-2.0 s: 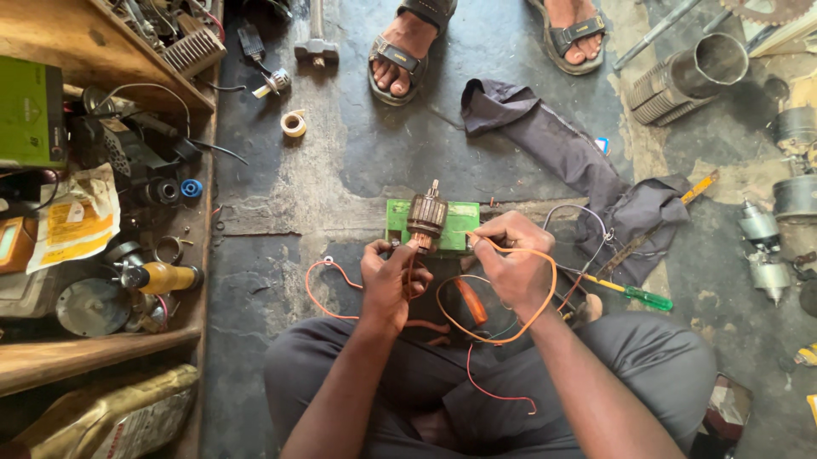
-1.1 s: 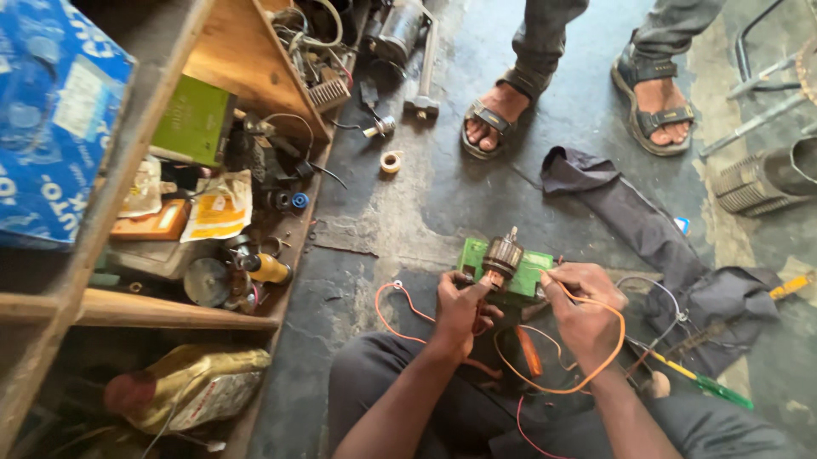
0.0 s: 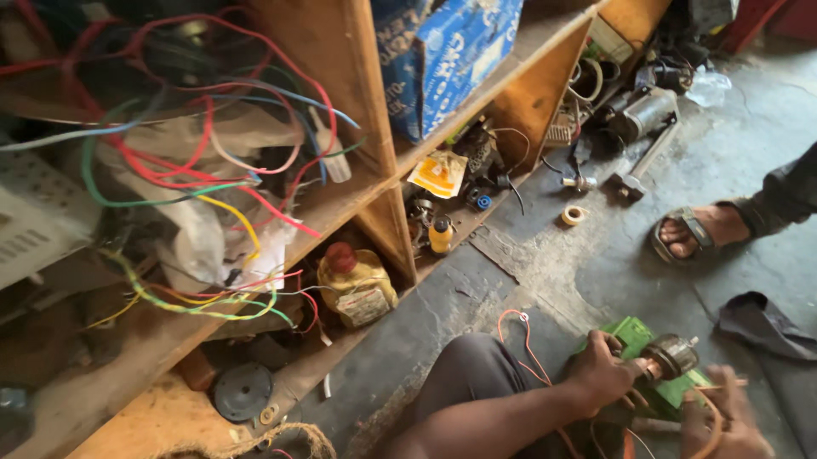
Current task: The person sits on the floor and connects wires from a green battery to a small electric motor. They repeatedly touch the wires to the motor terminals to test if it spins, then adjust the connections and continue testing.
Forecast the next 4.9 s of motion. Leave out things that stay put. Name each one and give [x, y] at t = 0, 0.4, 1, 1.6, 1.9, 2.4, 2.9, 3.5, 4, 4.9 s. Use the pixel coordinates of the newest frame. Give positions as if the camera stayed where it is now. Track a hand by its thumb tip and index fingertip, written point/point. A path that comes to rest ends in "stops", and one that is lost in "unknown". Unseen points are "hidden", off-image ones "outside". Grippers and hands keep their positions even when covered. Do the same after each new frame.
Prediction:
orange test wire: [715, 418] [695, 412] [708, 444] [713, 453] [713, 455] [704, 453] [703, 453] [675, 437] [675, 449] [679, 451]
left hand: [646, 361]/[620, 343] [646, 365]/[627, 351] [661, 381]/[644, 371] [668, 387]/[649, 375] [671, 389]/[649, 375] [668, 389]/[648, 376] [667, 390]/[646, 378] [592, 307]/[583, 287] [441, 95]/outside [457, 79]/outside
right hand: [694, 400]/[721, 379] [685, 391]/[714, 376] [693, 407]/[721, 386] [699, 404]/[719, 395] [702, 406]/[719, 393] [684, 406]/[707, 386] [681, 408]/[701, 387] [666, 402]/[695, 382] [683, 412]/[699, 393] [687, 408]/[702, 390]

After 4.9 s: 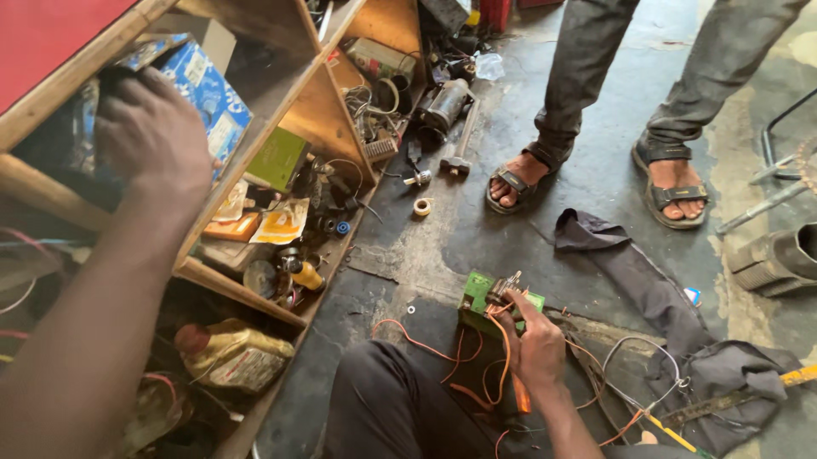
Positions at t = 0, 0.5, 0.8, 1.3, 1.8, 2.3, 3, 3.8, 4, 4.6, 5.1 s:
blue Auto-Lek cardboard box: [185, 112] [203, 120] [214, 129] [218, 147] [225, 179] [337, 230] [395, 258] [404, 262] [402, 250] stops
orange test wire: [507, 347] [507, 338] [507, 330] [510, 330] [510, 339] [510, 342] [512, 332] [509, 326] [511, 316] [502, 313] [508, 313]
left hand: [186, 133]/[137, 63] [207, 160]/[164, 89] [214, 174]/[198, 135] [233, 186]/[234, 185] [241, 268]/[238, 264] [308, 354]/[315, 329] [372, 311]/[372, 312] [376, 327]/[375, 328] [359, 272]/[364, 273] [369, 195]/[369, 201] [381, 202]/[386, 192]
right hand: [497, 310]/[510, 290] [495, 307]/[511, 285] [494, 310]/[511, 283] [498, 314]/[511, 287] [495, 317]/[511, 289] [501, 313]/[514, 293] [502, 307]/[517, 287] [498, 301]/[515, 279] [499, 295]/[514, 271] [498, 295]/[512, 273] [500, 285]/[516, 267]

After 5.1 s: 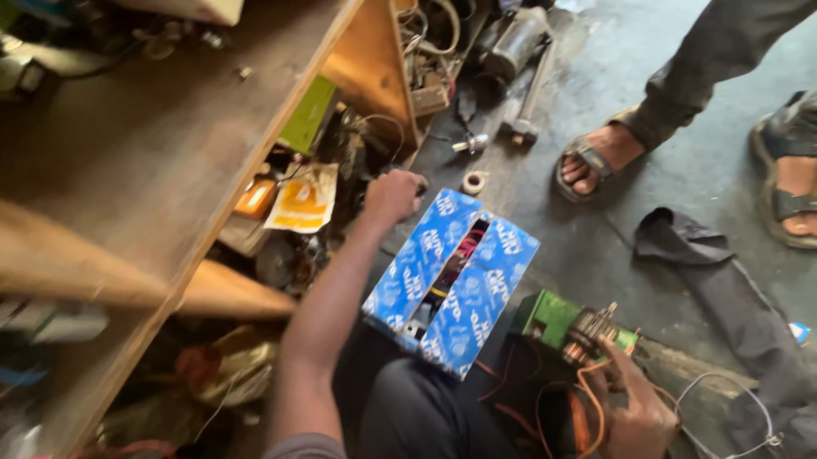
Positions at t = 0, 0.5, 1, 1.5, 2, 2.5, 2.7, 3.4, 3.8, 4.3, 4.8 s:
blue Auto-Lek cardboard box: [452, 278] [452, 278] [453, 298] [470, 311] [460, 317] [463, 311] [456, 307] [447, 289] [458, 307] stops
orange test wire: [597, 405] [597, 412] [596, 411] [605, 420] [602, 416] [604, 419] [602, 417] [604, 422] [608, 414] [609, 411] [618, 412]
bundle of red and yellow wires: [465, 252] [465, 252] [465, 252] [465, 252] [465, 252] [465, 252] [465, 252] [453, 268] [482, 291] [487, 296] [472, 272]
left hand: [415, 202]/[421, 188] [349, 208]/[349, 209] [467, 358]/[451, 328] [493, 397]/[456, 355] [470, 388]/[395, 305] [469, 384]/[418, 312] [465, 370]/[436, 315] [423, 298]/[414, 277] [466, 345]/[492, 299] [490, 335]/[527, 316] [471, 274]/[474, 245]
right hand: [587, 362]/[610, 341] [585, 369]/[608, 344] [586, 372]/[605, 347] [594, 384]/[612, 356] [591, 381]/[607, 356] [594, 382]/[611, 356] [591, 379]/[609, 354] [592, 383]/[609, 357] [588, 374]/[611, 350] [589, 369]/[607, 345] [596, 369]/[612, 345]

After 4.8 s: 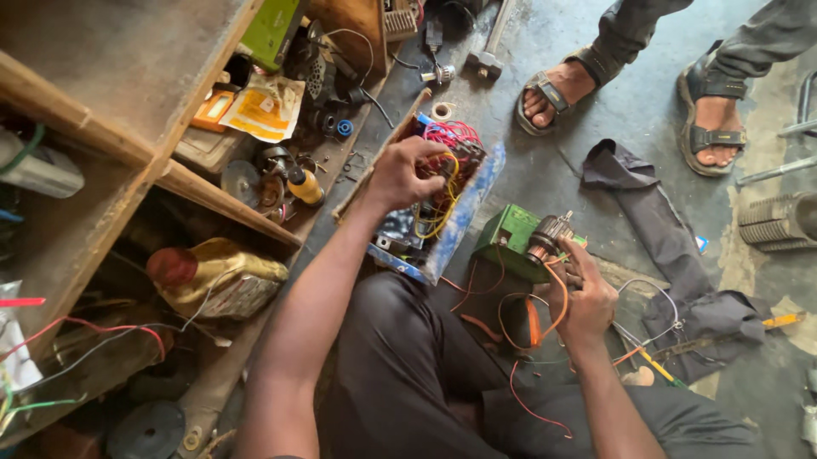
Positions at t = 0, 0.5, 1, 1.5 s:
blue Auto-Lek cardboard box: [421, 198] [426, 206] [434, 209] [437, 210]
orange test wire: [564, 296] [564, 296] [572, 301] [587, 292]
bundle of red and yellow wires: [447, 156] [444, 185] stops
left hand: [439, 180]/[443, 152] [480, 219]/[448, 186] [498, 312]/[514, 282] [496, 311]/[520, 285]
right hand: [549, 260]/[564, 240] [549, 261]/[564, 241] [580, 267]/[580, 248] [597, 263]/[599, 254]

